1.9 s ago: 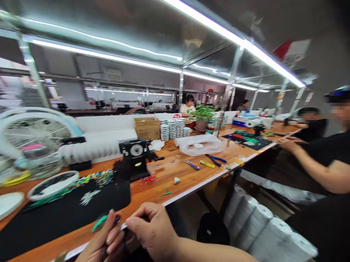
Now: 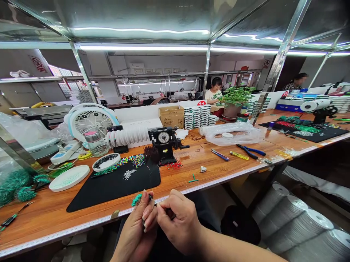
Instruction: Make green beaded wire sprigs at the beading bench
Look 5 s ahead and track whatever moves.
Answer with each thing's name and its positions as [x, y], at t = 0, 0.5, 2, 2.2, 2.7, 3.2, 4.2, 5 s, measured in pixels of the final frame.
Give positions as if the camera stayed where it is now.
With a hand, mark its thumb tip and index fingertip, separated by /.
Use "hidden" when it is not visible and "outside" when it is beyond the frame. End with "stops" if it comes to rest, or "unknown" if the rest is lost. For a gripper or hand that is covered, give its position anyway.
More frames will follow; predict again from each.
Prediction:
green beaded wire sprig: [138, 199] [140, 206] [144, 221] [140, 220] [140, 221] [141, 224] [141, 224] [150, 230]
left hand: [147, 191]/[153, 197] [155, 198]/[157, 197] [155, 223]/[155, 234] [152, 223]/[151, 234] [148, 221]/[151, 230] [147, 226]/[151, 234] [148, 225]/[150, 234] [153, 233]/[153, 236]
right hand: [163, 208]/[160, 216] [156, 202]/[156, 215] [160, 226]/[159, 234] [161, 233]/[162, 241] [161, 234]/[168, 233] [161, 227]/[170, 228] [161, 227]/[171, 228] [155, 225]/[155, 229]

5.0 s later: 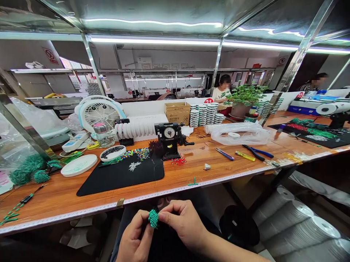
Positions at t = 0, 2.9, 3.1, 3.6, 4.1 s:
green beaded wire sprig: [154, 218] [71, 179] [68, 187] [56, 190] hidden
left hand: [156, 222]/[156, 224] [71, 183]/[74, 185] [72, 184]/[65, 180] [156, 220]/[158, 165] [164, 199]/[175, 141]
right hand: [158, 214]/[158, 218] [171, 177]/[170, 182] [168, 177]/[167, 180] [175, 204]/[174, 159] [211, 211]/[203, 146]

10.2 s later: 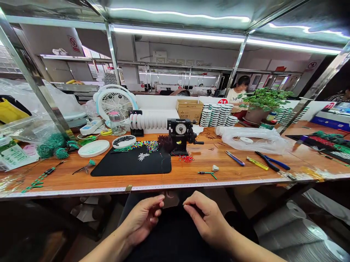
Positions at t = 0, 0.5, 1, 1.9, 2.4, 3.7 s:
purple-blue thread snips: [235, 159] [235, 159] [232, 153] [169, 193] [215, 165] [238, 161]
left hand: [164, 197]/[163, 200] [171, 194]/[170, 196] [161, 179]/[164, 174] [160, 182]/[158, 187] [157, 182]/[156, 184] [101, 128]/[99, 129]
right hand: [189, 208]/[185, 211] [177, 196]/[172, 199] [235, 154]/[234, 154] [174, 187]/[170, 209] [215, 157]/[211, 162] [178, 176]/[180, 181]

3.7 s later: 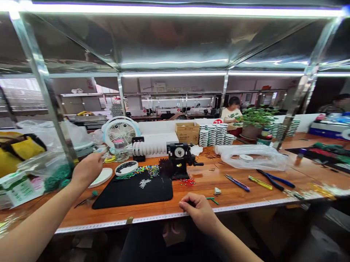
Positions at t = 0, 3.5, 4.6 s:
left hand: [110, 157]/[108, 158] [157, 208]/[152, 217] unknown
right hand: [181, 202]/[183, 207] [202, 195]/[203, 198] [182, 201]/[184, 207]

